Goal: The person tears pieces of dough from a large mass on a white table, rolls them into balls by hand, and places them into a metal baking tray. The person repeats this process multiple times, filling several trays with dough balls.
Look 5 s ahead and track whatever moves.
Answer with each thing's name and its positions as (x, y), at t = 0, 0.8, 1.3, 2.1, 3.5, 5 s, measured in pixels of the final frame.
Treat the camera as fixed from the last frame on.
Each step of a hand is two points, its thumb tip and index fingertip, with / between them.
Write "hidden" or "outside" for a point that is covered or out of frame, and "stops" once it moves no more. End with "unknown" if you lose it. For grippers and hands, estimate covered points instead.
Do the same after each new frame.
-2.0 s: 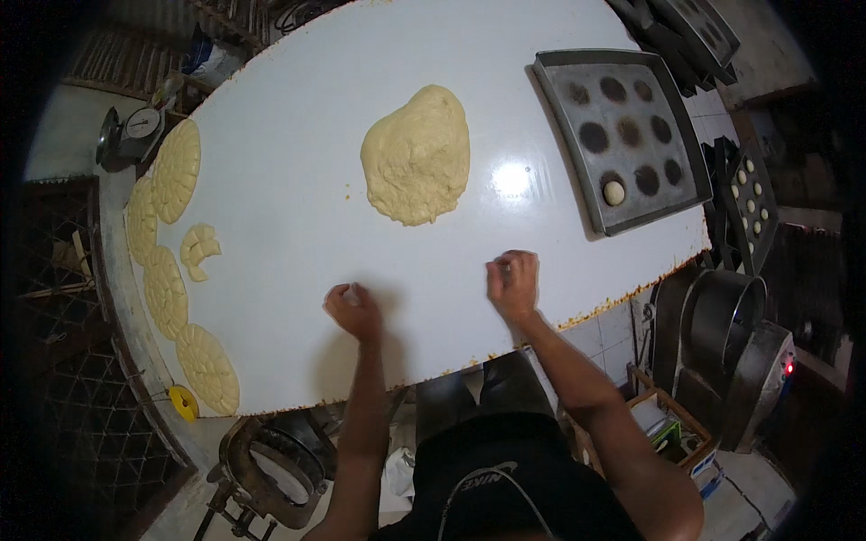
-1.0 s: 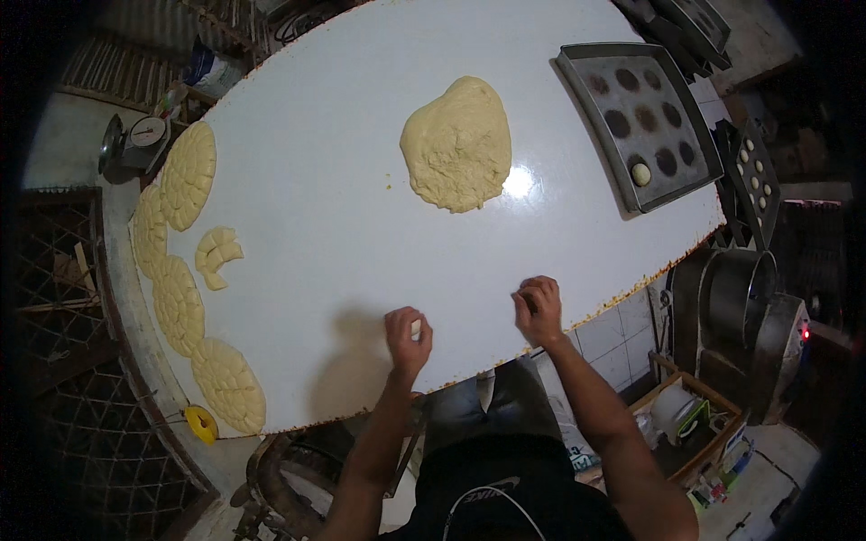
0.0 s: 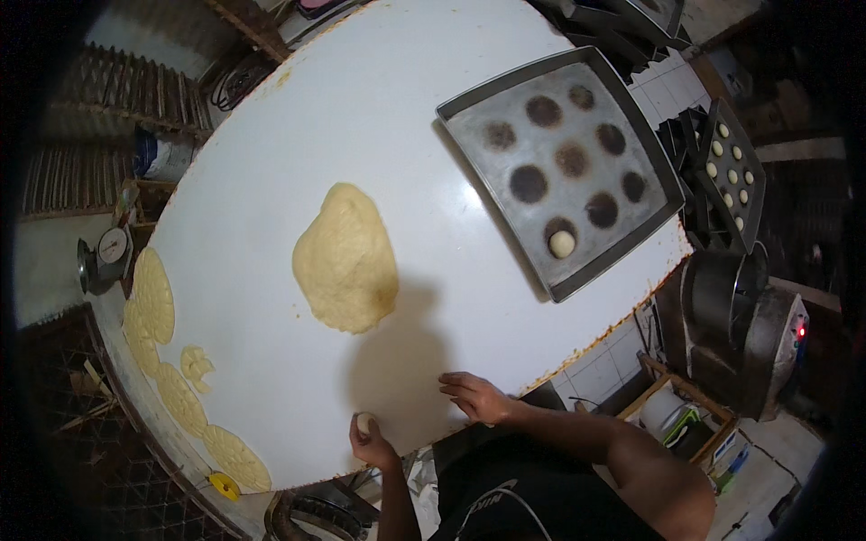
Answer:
small pale dough ball: (365, 423) (494, 129) stops
small pale dough ball: hidden hidden hidden hidden (359, 393) (354, 320)
small pale dough ball: hidden hidden hidden hidden (453, 352) (385, 309)
left hand: (373, 418)/(355, 410) (439, 244)/(413, 210) (274, 402)/(259, 402) (203, 345)/(213, 337) (358, 387)/(346, 386) (358, 322)/(353, 317)
right hand: (455, 399)/(444, 387) (480, 375)/(480, 347) (343, 397)/(330, 382) (204, 338)/(203, 320) (441, 350)/(448, 342) (408, 319)/(405, 313)

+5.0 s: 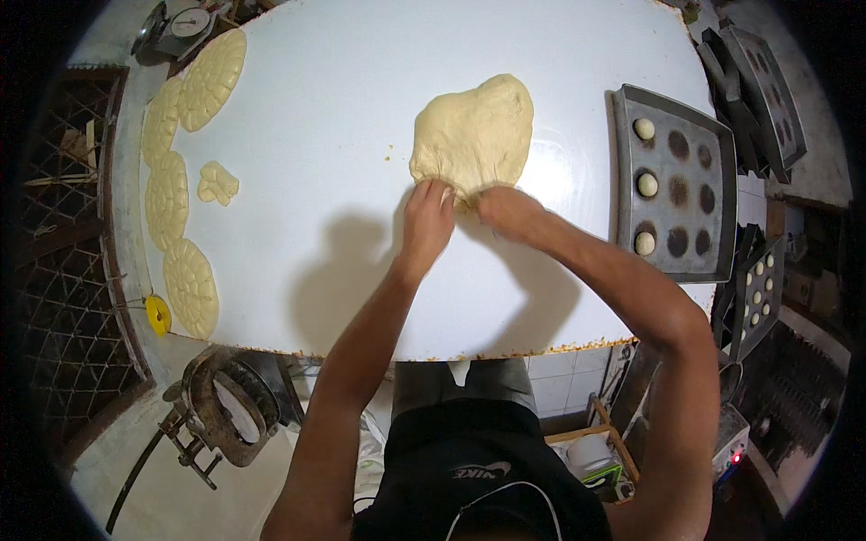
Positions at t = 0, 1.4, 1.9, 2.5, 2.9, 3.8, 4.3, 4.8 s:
small pale dough ball: (444, 195) (357, 289) (385, 288) (352, 261) (376, 273) (377, 273) (423, 223) (369, 313)
small pale dough ball: (474, 204) (535, 319) (519, 315) hidden hidden hidden hidden (519, 328)
left hand: (447, 199)/(446, 191) (372, 278)/(369, 273) (382, 274)/(374, 266) (362, 252)/(353, 248) (378, 268)/(370, 260) (376, 265)/(364, 256) (424, 229)/(422, 212) (384, 304)/(380, 297)
right hand: (491, 225)/(491, 218) (524, 296)/(528, 296) (516, 294)/(520, 288) (511, 288)/(513, 287) (517, 280)/(526, 280) (515, 282)/(521, 280) (475, 190)/(477, 179) (511, 308)/(518, 305)

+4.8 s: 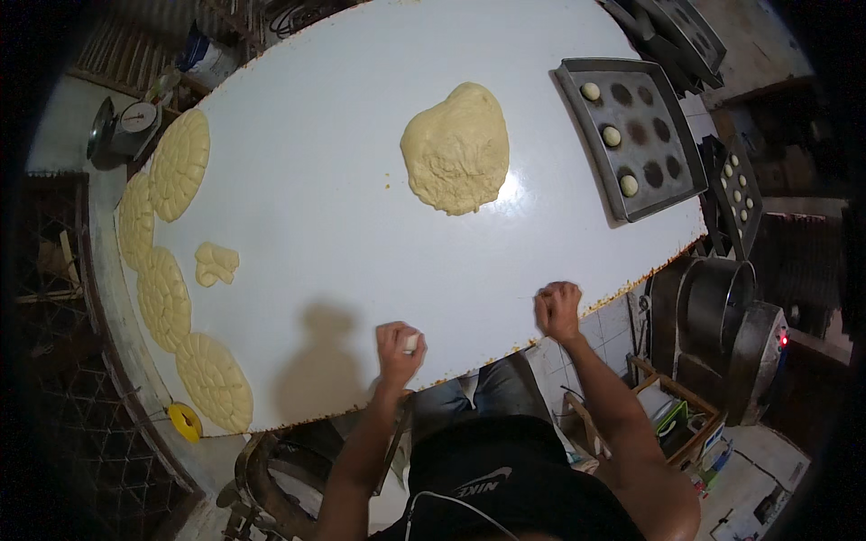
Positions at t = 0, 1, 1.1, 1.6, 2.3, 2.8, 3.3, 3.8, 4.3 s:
small pale dough ball: (410, 344) (385, 326) (383, 303) (384, 313) (387, 290) (385, 309) (449, 277) (631, 86) (623, 79)
small pale dough ball: (551, 306) hidden hidden (567, 287) (553, 246) (547, 261) (622, 198) (635, 133) (635, 133)
left hand: (421, 331)/(416, 325) (392, 309)/(379, 308) (385, 292)/(372, 292) (395, 300)/(387, 298) (393, 290)/(384, 287) (397, 303)/(382, 296) (456, 282)/(436, 268) (622, 100)/(619, 75) (432, 262)/(428, 256)
right hand: (537, 289)/(543, 284) (550, 277)/(556, 276) (543, 256)/(550, 255) (548, 277)/(556, 277) (541, 246)/(550, 247) (525, 256)/(535, 255) (621, 204)/(626, 183) (671, 221)/(686, 208) (540, 236)/(546, 223)

